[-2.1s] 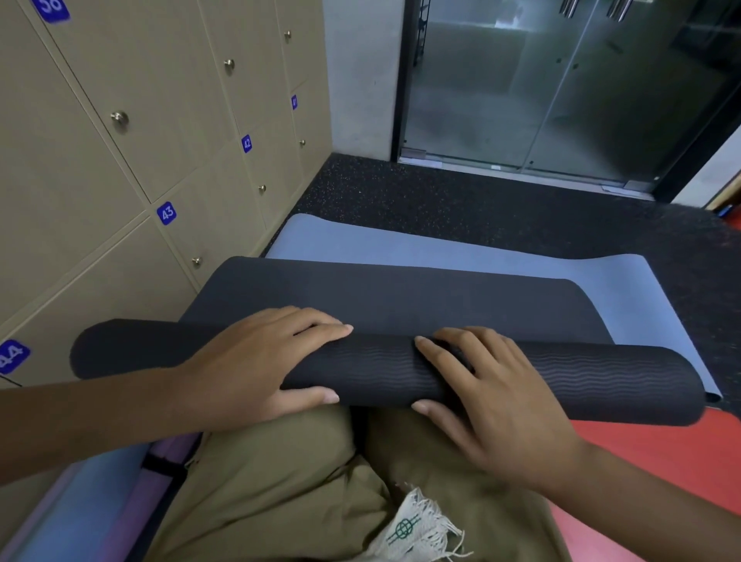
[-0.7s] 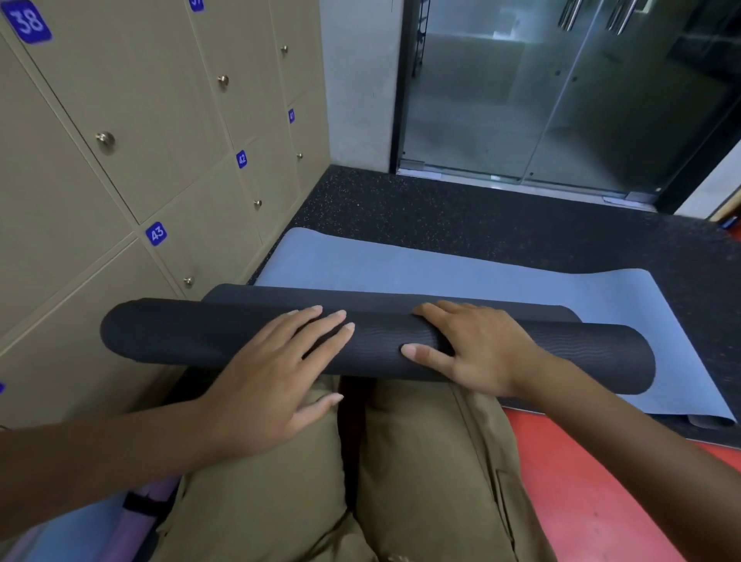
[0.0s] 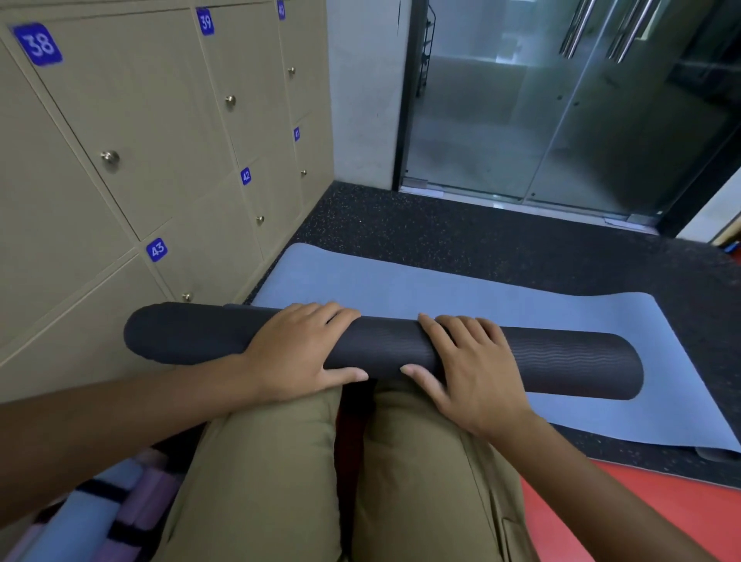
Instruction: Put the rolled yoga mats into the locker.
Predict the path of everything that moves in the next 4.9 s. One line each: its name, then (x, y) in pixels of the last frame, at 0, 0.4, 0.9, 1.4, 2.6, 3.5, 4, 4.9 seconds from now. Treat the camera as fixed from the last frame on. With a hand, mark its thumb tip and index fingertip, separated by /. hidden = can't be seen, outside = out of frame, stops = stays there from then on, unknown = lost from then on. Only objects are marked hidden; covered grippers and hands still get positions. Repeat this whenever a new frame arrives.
black yoga mat: (384, 348) (374, 329) (380, 318) (384, 304) (393, 253) (430, 108) (373, 394) (365, 478)
left hand: (368, 373)/(355, 318) (355, 349)/(348, 299) (363, 342)/(352, 288) (370, 301)/(358, 288) (372, 253)/(366, 207) (353, 89)/outside (290, 487)/(282, 322) outside/(334, 497)
right hand: (408, 360)/(428, 321) (402, 317)/(428, 317) (408, 289)/(425, 306) (417, 284)/(435, 296) (430, 272)/(431, 218) (531, 118)/outside (471, 522)/(440, 268) outside/(386, 480)

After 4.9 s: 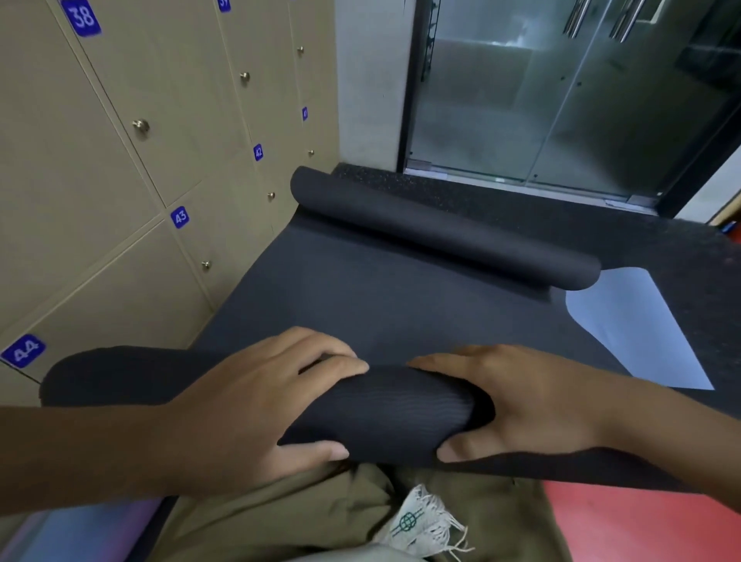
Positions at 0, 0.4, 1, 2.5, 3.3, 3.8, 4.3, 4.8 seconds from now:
black yoga mat: (388, 353) (403, 334) (409, 321) (400, 271) (400, 251) (406, 249) (410, 229) (407, 194)
left hand: (349, 451)/(364, 369) (362, 421)/(376, 337) (375, 363)/(378, 312) (386, 315)/(379, 257) (388, 263)/(382, 228) (367, 292)/(367, 232) (392, 246)/(388, 196) (381, 213)/(372, 143)
right hand: (441, 455)/(403, 361) (431, 378)/(421, 338) (440, 327)/(448, 332) (424, 258)/(437, 272) (426, 286)/(435, 239) (430, 265)/(430, 246) (432, 258)/(442, 184) (437, 235)/(453, 129)

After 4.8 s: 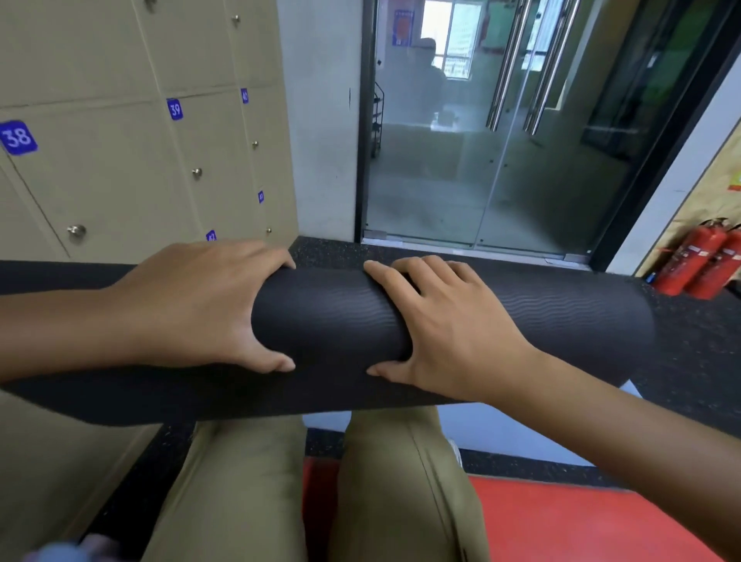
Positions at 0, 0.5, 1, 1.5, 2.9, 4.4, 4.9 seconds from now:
black yoga mat: (336, 336) outside outside outside (311, 460) (318, 371) (330, 354)
left hand: (304, 370)/(295, 288) outside/(270, 544) (274, 561)/(309, 492) (310, 440)/(323, 380) (325, 406)/(338, 394) (330, 397)/(318, 344) (338, 398)/(316, 333)
right hand: (372, 373)/(379, 263) outside/(378, 495) outside/(367, 558) outside/(354, 548) (348, 454)/(368, 405) (356, 340)/(368, 344) (363, 326)/(371, 324)

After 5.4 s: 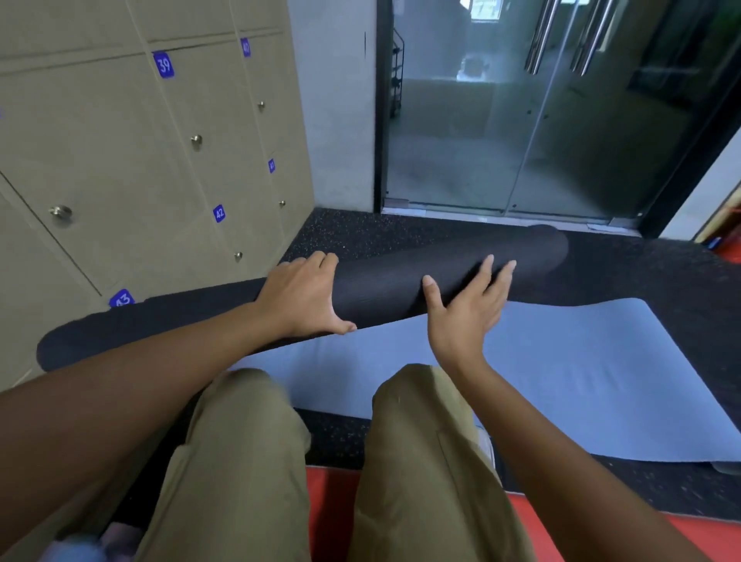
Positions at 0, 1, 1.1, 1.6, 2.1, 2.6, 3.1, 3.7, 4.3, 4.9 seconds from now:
black yoga mat: (353, 292) (370, 269) (366, 292) (359, 326) (391, 316) (400, 337) (394, 348) (384, 351) (371, 333) (222, 292)
left hand: (356, 328)/(331, 271) (342, 291)/(331, 263) (338, 288)/(319, 245) (369, 268)/(379, 230) (414, 267)/(417, 227) (419, 312)/(413, 257) (420, 319)/(409, 271) (376, 354)/(408, 280) (363, 317)/(380, 267) (208, 269)/(219, 214)
right hand: (429, 276)/(492, 260) (362, 294)/(385, 257) (364, 323)/(381, 282) (367, 373)/(371, 329) (382, 373)/(391, 314) (386, 390)/(401, 333) (386, 401)/(398, 347) (375, 403)/(387, 353) (386, 379)/(397, 338) (330, 309)/(338, 282)

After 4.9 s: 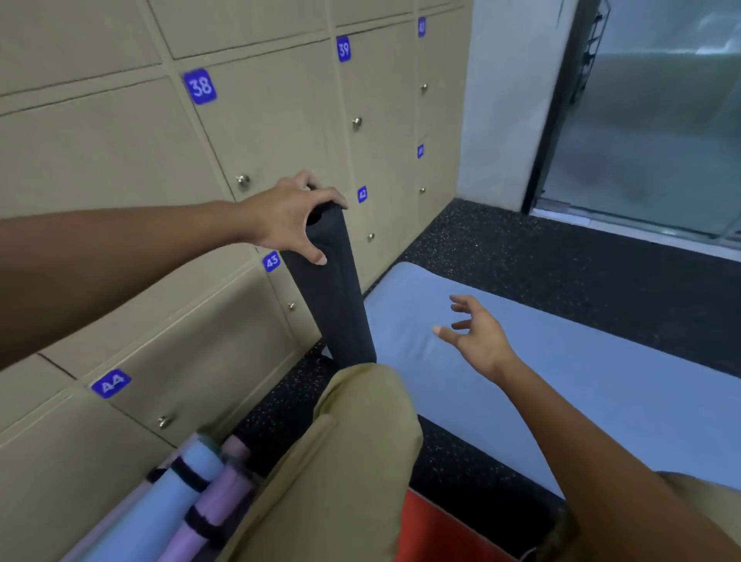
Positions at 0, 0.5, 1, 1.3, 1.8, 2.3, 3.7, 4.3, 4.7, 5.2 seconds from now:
black yoga mat: (331, 290) (194, 347) (158, 368) (157, 369) (184, 287) stops
light blue yoga mat with grey underside: (567, 377) (567, 377) (567, 377) (567, 377) (567, 377) (567, 377) (544, 381) (552, 377) (572, 341) (641, 248)
left hand: (324, 262)/(345, 209) (208, 320)/(221, 266) (192, 338)/(194, 285) (192, 330)/(189, 283) (236, 299)/(238, 271) (362, 296)/(362, 279) (473, 443)/(474, 423) (447, 435)/(458, 415) (507, 356)/(486, 362) (577, 221)/(548, 235)
right hand: (436, 326)/(451, 297) (373, 304)/(381, 287) (371, 322)/(377, 307) (378, 323)/(384, 311) (393, 329)/(399, 316) (467, 340)/(470, 328) (590, 474)/(599, 510) (602, 467)/(650, 488) (672, 405)/(726, 423) (737, 156)/outside

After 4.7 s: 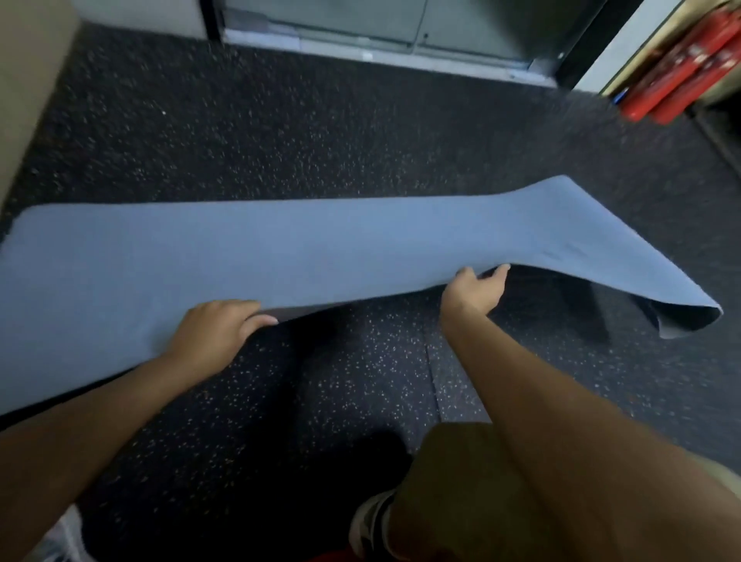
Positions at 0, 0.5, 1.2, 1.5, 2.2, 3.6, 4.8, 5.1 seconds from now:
light blue yoga mat with grey underside: (353, 249) (463, 37) (129, 407) hidden hidden hidden hidden hidden
left hand: (274, 315)/(249, 331) outside/(210, 43) outside outside unknown
right hand: (464, 274)/(505, 270) outside unknown

